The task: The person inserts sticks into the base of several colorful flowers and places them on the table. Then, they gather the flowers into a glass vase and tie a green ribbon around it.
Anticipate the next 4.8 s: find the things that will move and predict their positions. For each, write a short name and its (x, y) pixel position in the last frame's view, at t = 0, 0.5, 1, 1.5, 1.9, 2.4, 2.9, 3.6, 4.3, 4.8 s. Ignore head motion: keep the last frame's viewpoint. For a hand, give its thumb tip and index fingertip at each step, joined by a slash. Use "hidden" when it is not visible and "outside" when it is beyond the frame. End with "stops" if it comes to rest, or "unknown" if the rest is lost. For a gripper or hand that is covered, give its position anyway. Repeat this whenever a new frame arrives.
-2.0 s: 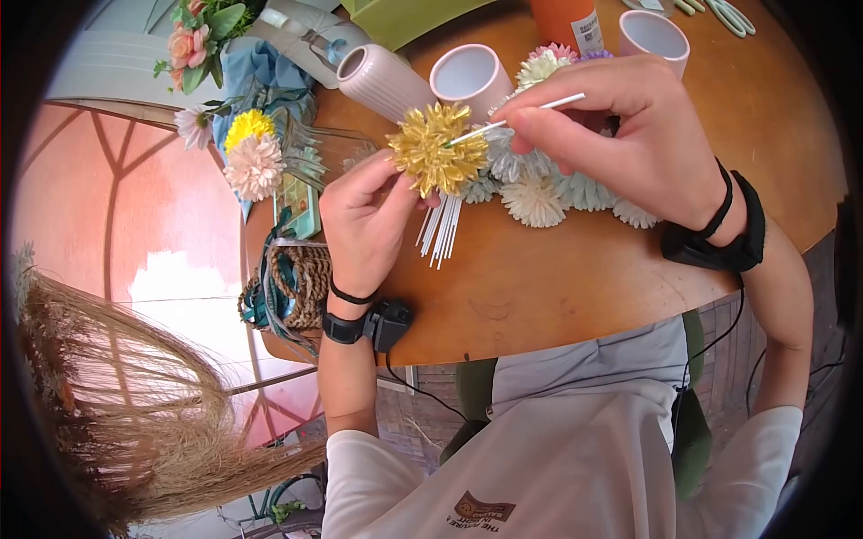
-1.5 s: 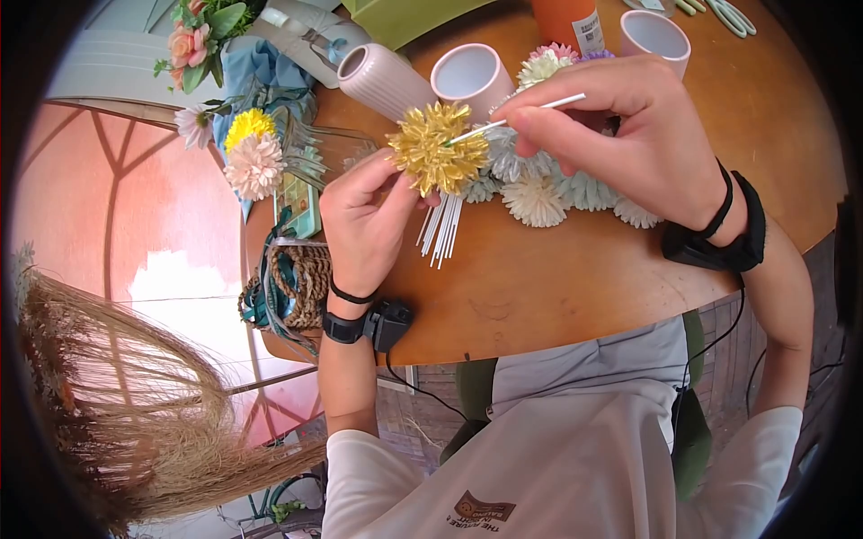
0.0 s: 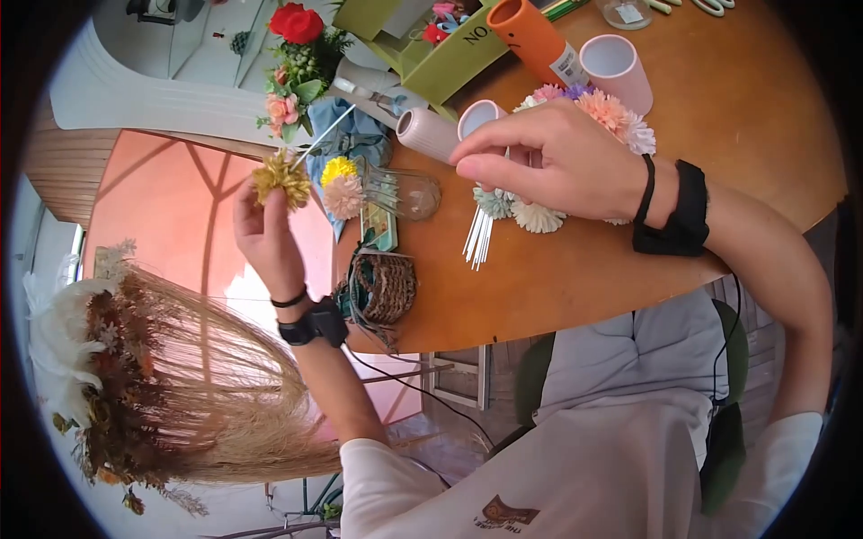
gold flower: (282, 179) (301, 156) (352, 156) (356, 155) (353, 158) stops
left hand: (274, 192)/(266, 170) (300, 154)/(297, 148) (354, 152)/(342, 151) (361, 154)/(347, 141) (403, 137)/(391, 118) (449, 180)/(437, 160) (447, 186)/(443, 175) (468, 190)/(470, 180) (466, 214)/(460, 215) (469, 218)/(462, 216)
right hand: (474, 175)/(472, 168) (478, 167)/(485, 178) (481, 173)/(496, 184) (480, 171)/(483, 180) (479, 174)/(480, 179) outside/(620, 38) (697, 2)/(724, 37) (696, 8)/(721, 40) (690, 8)/(716, 39) outside/(711, 32)

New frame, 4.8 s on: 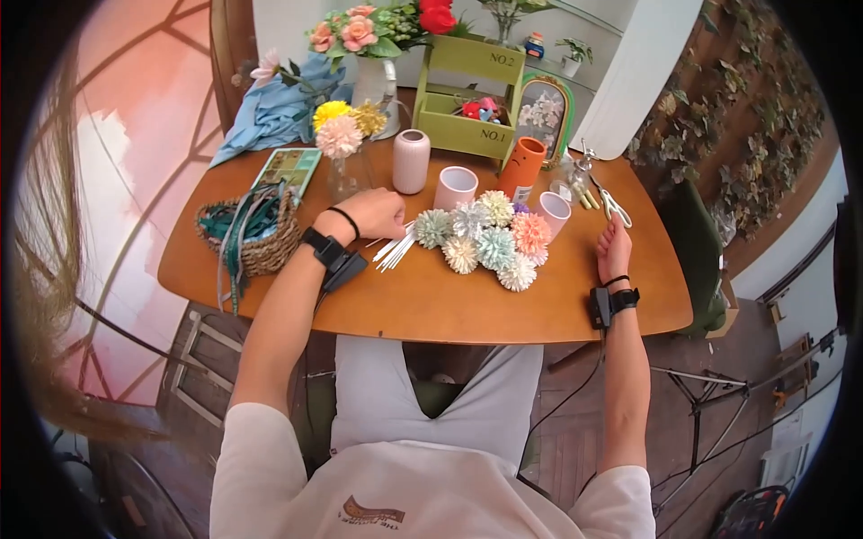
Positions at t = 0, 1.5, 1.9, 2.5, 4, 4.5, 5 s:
silver flower: (468, 218) (468, 218) (468, 218) (470, 224) (451, 187) stops
white stick: hidden (457, 183) (506, 178) (513, 173) (508, 181) (510, 179) hidden
left hand: (397, 231)/(388, 227) (446, 185)/(454, 187) (458, 210)/(463, 200) (457, 232)/(471, 209) (438, 178)/(452, 166) stops
right hand: (615, 212)/(613, 230) (477, 204)/(473, 198) (503, 189)/(497, 187) (513, 176)/(505, 172) (501, 187)/(492, 180) (505, 183)/(496, 176) unknown

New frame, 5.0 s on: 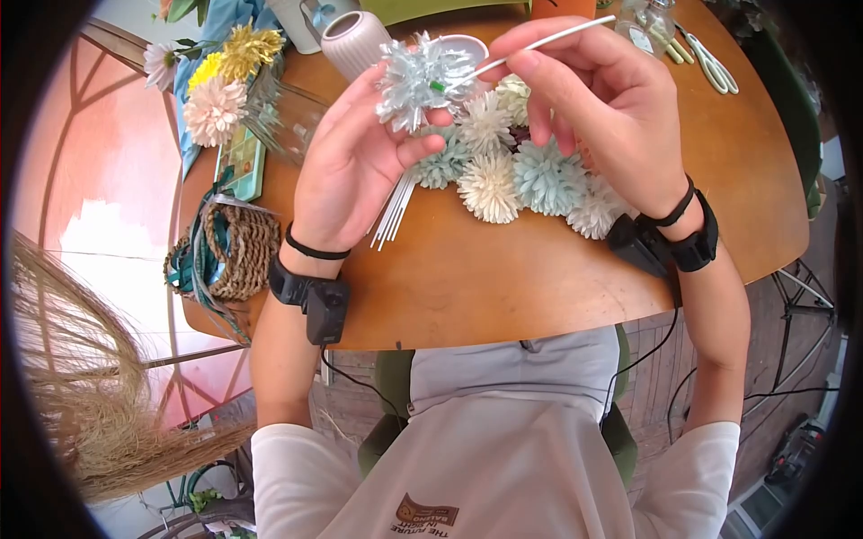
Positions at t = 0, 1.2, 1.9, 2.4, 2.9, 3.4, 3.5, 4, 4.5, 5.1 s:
silver flower: (425, 82) (440, 85) (427, 104) (214, 23) outside (338, 5) (346, 6) (342, 12) stops
white stick: hidden (542, 37) (551, 68) outside hidden hidden hidden hidden hidden hidden
left hand: (371, 92)/(413, 58) (401, 102)/(429, 70) (400, 111)/(427, 78) (181, 41)/outside outside outside outside (373, 48)/(362, 37) (397, 199)/(372, 195) (386, 198)/(370, 208)

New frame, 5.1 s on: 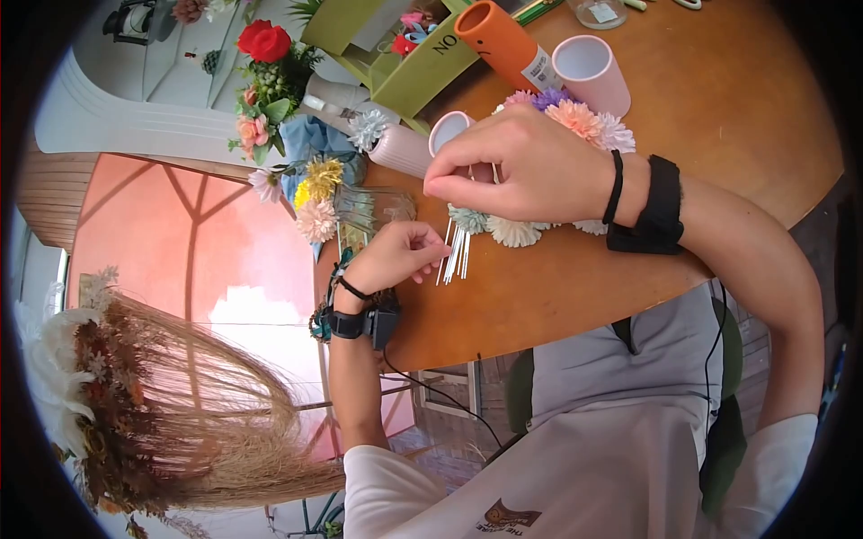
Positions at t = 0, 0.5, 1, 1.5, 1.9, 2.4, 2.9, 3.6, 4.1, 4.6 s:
mint green flower: (468, 217) (468, 217) (468, 217) (465, 214) (432, 172) (443, 182) (445, 188) (443, 187) (441, 185) (448, 184)
white stick: (444, 252) (433, 199) (448, 242) (475, 266) (440, 188) (436, 158) (441, 171) (455, 187) (457, 184) (462, 182)
left hand: (447, 249)/(441, 258) (435, 211)/(436, 203) (426, 201)/(420, 195) (463, 225)/(450, 198) (410, 189)/(416, 168) (407, 193)/(431, 164) (409, 195)/(438, 167) unknown
right hand: (447, 192)/(450, 186) (450, 204)/(446, 192) (456, 229)/(451, 220) (482, 263)/(472, 259) (437, 170)/(435, 172) (440, 149)/(430, 141) (457, 181)/(438, 181) (468, 190)/(446, 187) stops

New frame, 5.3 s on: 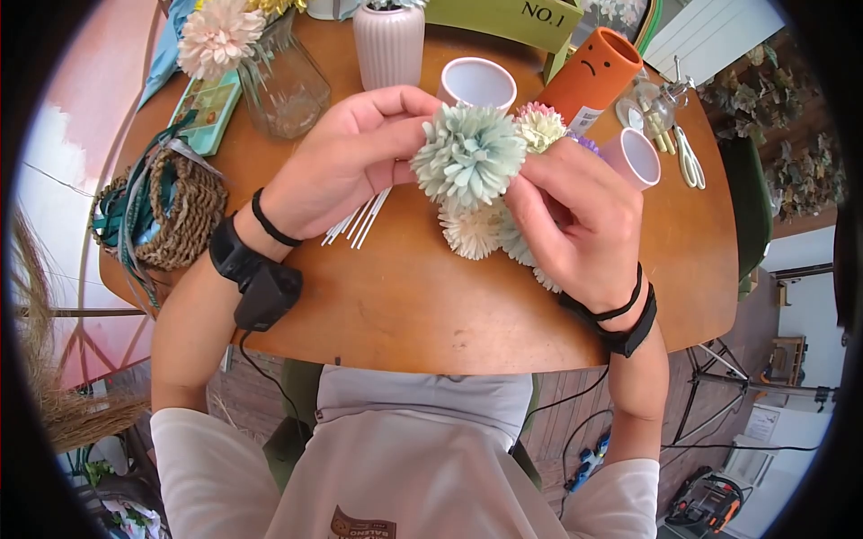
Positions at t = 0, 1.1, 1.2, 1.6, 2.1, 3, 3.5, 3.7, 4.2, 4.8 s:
mint green flower: (468, 156) (447, 128) (447, 129) (450, 137) (451, 137) (451, 138) (451, 139) (452, 138) (461, 130) (468, 35)
white stick: hidden (530, 166) (530, 166) (530, 172) (532, 173) (532, 172) (531, 172) (531, 172) (524, 157) (507, 95)
left hand: (419, 120)/(448, 115) (397, 96)/(433, 87) (396, 97)/(434, 87) (402, 105)/(439, 96) (402, 104)/(438, 97) (406, 108)/(439, 98) (406, 110)/(441, 96) (407, 110)/(441, 96) (414, 98)/(453, 76) (382, 10)/outside

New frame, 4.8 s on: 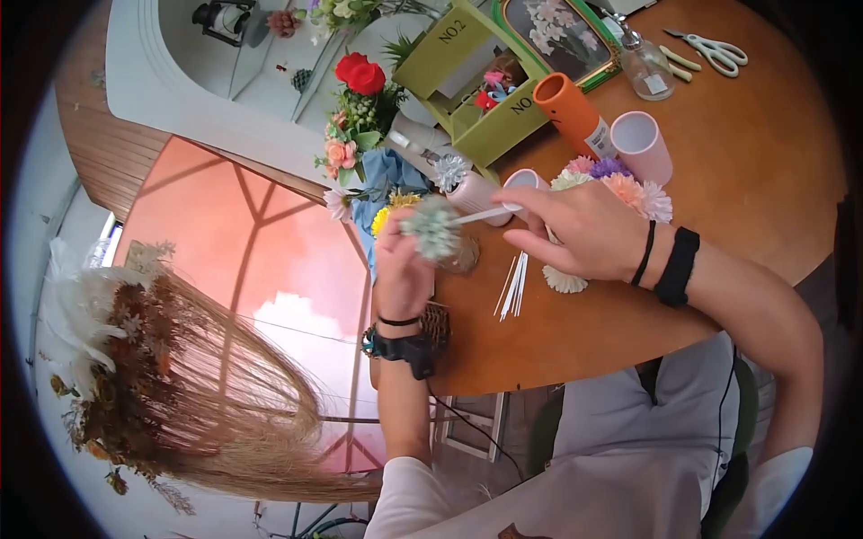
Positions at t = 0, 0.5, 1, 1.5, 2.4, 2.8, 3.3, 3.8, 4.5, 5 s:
mint green flower: (431, 229) (401, 198) (424, 195) (440, 194) (440, 194) (440, 194) (440, 194) (440, 194) (440, 194) hidden
white stick: (485, 214) (442, 191) hidden hidden hidden hidden hidden hidden hidden hidden
white stick: hidden hidden hidden hidden hidden hidden (504, 282) (491, 238) (524, 205) (522, 196)
cream flower: (566, 278) (566, 278) (566, 278) (566, 278) (566, 278) (566, 278) (566, 278) (566, 278) (566, 278) (562, 256)
left hand: (414, 236)/(418, 211) (398, 208)/(391, 189) (419, 203)/(412, 186) (430, 174)/(430, 173) (435, 162)/(436, 152) (445, 179)/(445, 162) (502, 287)/(494, 288) (496, 247)/(494, 242) (548, 279)/(538, 259) (527, 267)/(526, 260)
right hand: (522, 238)/(507, 206) (525, 220)/(510, 186) (527, 219)/(514, 199) (528, 217)/(518, 203) (530, 215)/(521, 205) (530, 213)/(523, 204) (527, 222)/(518, 216) (525, 225)/(525, 217) (525, 191)/(520, 199) (519, 189)/(514, 191)

